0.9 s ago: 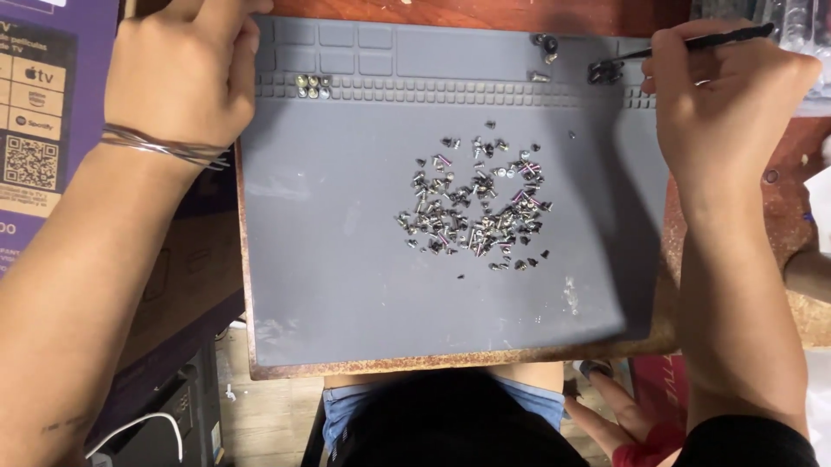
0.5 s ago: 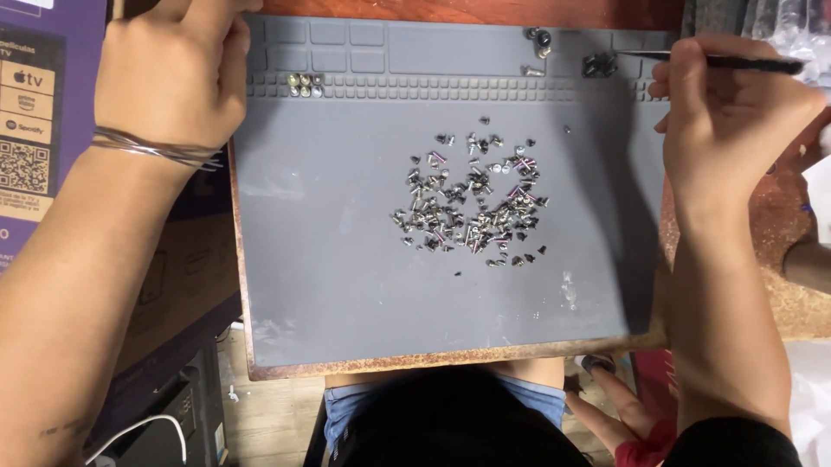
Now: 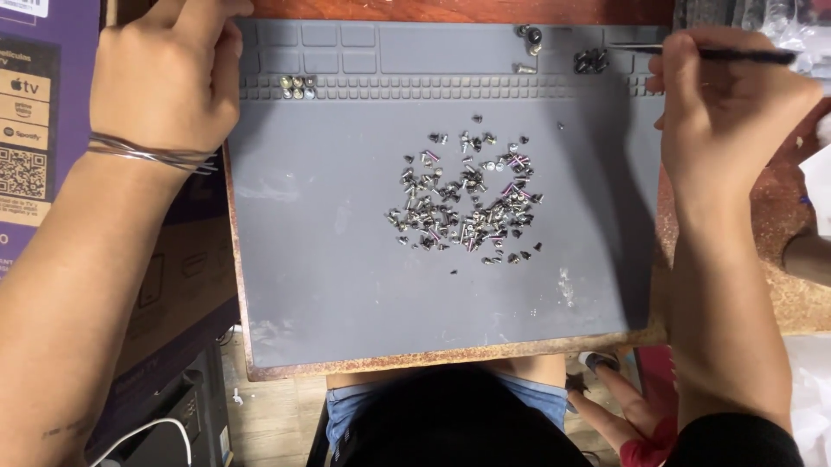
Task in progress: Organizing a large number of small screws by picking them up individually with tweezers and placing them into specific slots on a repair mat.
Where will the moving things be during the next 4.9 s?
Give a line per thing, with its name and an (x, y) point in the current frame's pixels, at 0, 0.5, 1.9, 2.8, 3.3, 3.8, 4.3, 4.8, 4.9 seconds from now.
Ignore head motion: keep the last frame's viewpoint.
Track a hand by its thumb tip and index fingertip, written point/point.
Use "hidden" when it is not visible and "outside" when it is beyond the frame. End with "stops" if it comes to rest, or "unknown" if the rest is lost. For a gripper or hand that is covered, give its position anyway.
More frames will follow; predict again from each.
black tweezers: (704, 52) (683, 24) (704, 45) (687, 65) (690, 91) (662, 109) (678, 103) (670, 99) (671, 100)
left hand: (217, 38)/(239, 6) (217, 35)/(238, 7) (215, 38)/(216, 32) (217, 38)/(213, 36) (219, 39)/(214, 38) (219, 39)/(215, 35) (220, 39)/(239, 8) stops
right hand: (686, 33)/(662, 56) (667, 26)/(650, 68) (679, 36)/(659, 63) (672, 53)/(649, 82) (665, 67)/(652, 92) (649, 87)/(631, 103) (671, 82)/(643, 102) (661, 85)/(639, 94) (662, 86)/(642, 91)

